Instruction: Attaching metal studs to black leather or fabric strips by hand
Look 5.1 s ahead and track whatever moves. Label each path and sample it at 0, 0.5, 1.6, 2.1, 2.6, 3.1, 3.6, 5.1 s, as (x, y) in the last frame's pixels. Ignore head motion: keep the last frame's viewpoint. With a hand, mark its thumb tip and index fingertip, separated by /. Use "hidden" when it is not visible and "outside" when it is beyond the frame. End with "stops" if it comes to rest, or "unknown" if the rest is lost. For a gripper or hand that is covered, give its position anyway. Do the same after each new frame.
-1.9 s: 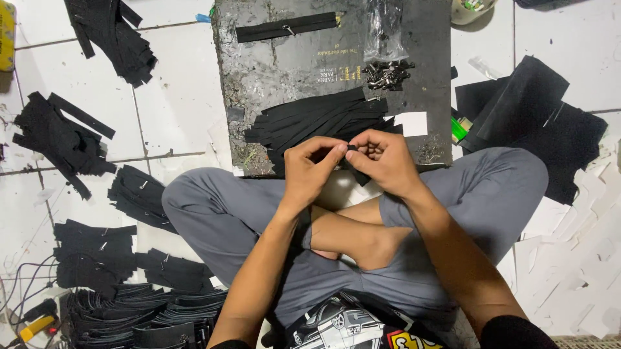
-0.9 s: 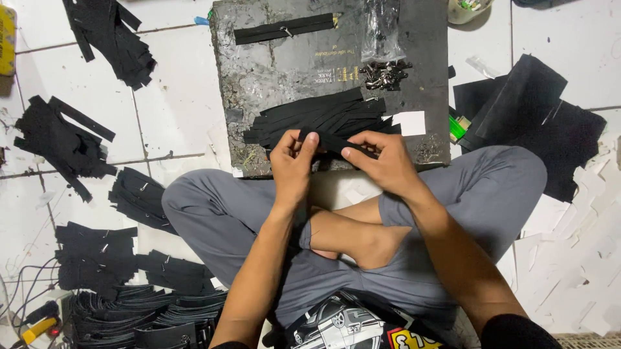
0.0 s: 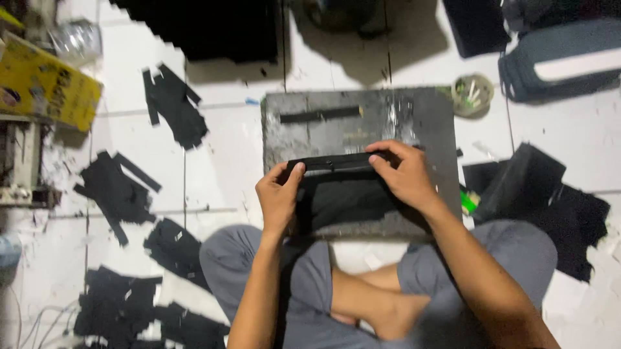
black zipper strip: (333, 163) (316, 113) (327, 119) stops
black zipper strip: hidden hidden hidden (355, 175) (370, 203) (369, 214) (365, 211) (359, 207)
left hand: (302, 165)/(300, 168) (299, 132)/(298, 117) (348, 207)/(355, 203) (353, 202)/(359, 198) (369, 208)/(369, 209) (364, 204)/(366, 206) (358, 202)/(360, 201) (355, 199)/(356, 198)
right hand: (373, 161)/(368, 150) (340, 130)/(340, 118) (354, 170)/(354, 164) (371, 194)/(372, 185) (379, 193)/(378, 185) (374, 208)/(372, 204) (375, 203)/(374, 199) (382, 188)/(377, 184)

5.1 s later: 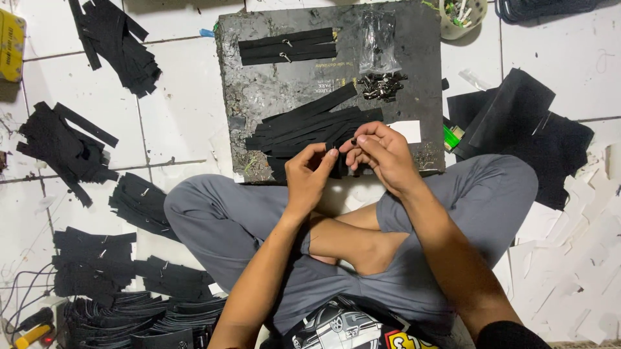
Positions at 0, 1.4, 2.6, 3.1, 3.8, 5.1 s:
small metal zipper slider: (353, 142) (343, 147) (343, 152) stops
left hand: (333, 152)/(334, 150) (337, 158)/(339, 152) (344, 162)/(341, 155) (338, 157)/(339, 155) stops
right hand: (362, 138)/(357, 133) (343, 151)/(342, 134) (347, 149)/(343, 149) (345, 155)/(340, 151) (352, 153)/(351, 149) (349, 156)/(346, 152)

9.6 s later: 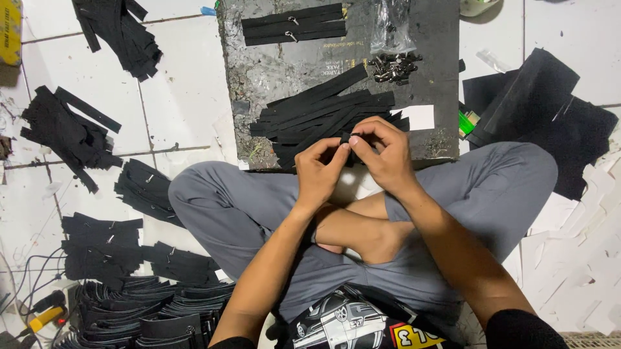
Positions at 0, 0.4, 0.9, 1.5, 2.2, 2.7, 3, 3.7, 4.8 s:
black zipper strip: (348, 154) (349, 155) (348, 153) (348, 154) (338, 149) (339, 142) (340, 142) (337, 141) (320, 110)
small metal zipper slider: (349, 140) (349, 138) (348, 136) hidden hidden (339, 140) (340, 141) (339, 142) (321, 110)
left hand: (342, 146)/(347, 146) (346, 146)/(350, 147) (344, 144)/(347, 144) (344, 143)/(346, 145) (331, 136)/(335, 137) (321, 135)/(321, 131) (328, 139)/(327, 138) (323, 139)/(316, 137) (281, 112)/(278, 113)
right hand: (352, 138)/(353, 138) (351, 138)/(350, 137) (351, 138)/(348, 134) (348, 138)/(348, 143) (344, 146)/(345, 152) (352, 149)/(353, 151) (353, 146)/(350, 143) (353, 149)/(350, 143) (368, 105)/(362, 95)

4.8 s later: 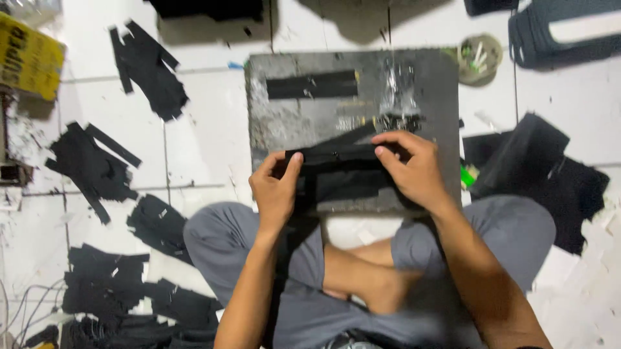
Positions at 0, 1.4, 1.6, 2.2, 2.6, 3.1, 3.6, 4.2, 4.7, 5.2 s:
black zipper strip: (335, 154) (316, 103) stops
black zipper strip: hidden hidden hidden (346, 183) (366, 201) (367, 207) (363, 205) (363, 199) (362, 200) (369, 200)
left hand: (300, 154)/(296, 155) outside (305, 273)/(314, 271) (342, 164)/(345, 173) (362, 196)/(363, 211) (363, 198)/(364, 192) (358, 189)/(360, 191) (358, 185)/(361, 183) (360, 189)/(360, 188) (366, 187)/(364, 186)
right hand: (379, 151)/(373, 142) (358, 168)/(361, 153) (357, 159)/(349, 144) (355, 212)/(354, 202) (390, 192)/(377, 172) (370, 198)/(372, 193) (370, 193)/(370, 187) (372, 185)/(371, 182) (370, 187)/(370, 184) (391, 143)/(394, 136)

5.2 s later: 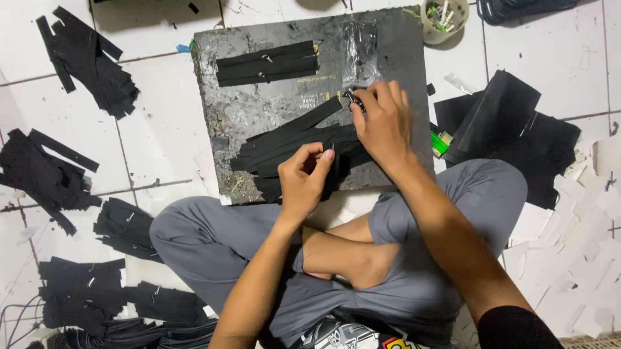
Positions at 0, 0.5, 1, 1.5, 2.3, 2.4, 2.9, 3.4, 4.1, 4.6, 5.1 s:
small metal zipper slider: hidden (367, 136) (349, 147) (345, 148) (337, 151) (338, 151) (337, 152) (337, 155) (333, 158) stops
left hand: (330, 154)/(329, 153) (327, 155)/(326, 155) (322, 155)/(323, 156) (322, 157)/(322, 157) (320, 155)/(318, 151) (322, 156)/(321, 152) (328, 160)/(325, 159) (328, 162)/(326, 163) stops
right hand: (353, 105)/(355, 97) (371, 124)/(362, 117) (351, 145)/(344, 134) (356, 136)/(342, 135) (343, 152)/(340, 146) (342, 151)/(340, 145) (341, 154)/(342, 148) (340, 157)/(340, 152) (340, 161)/(337, 155) stops

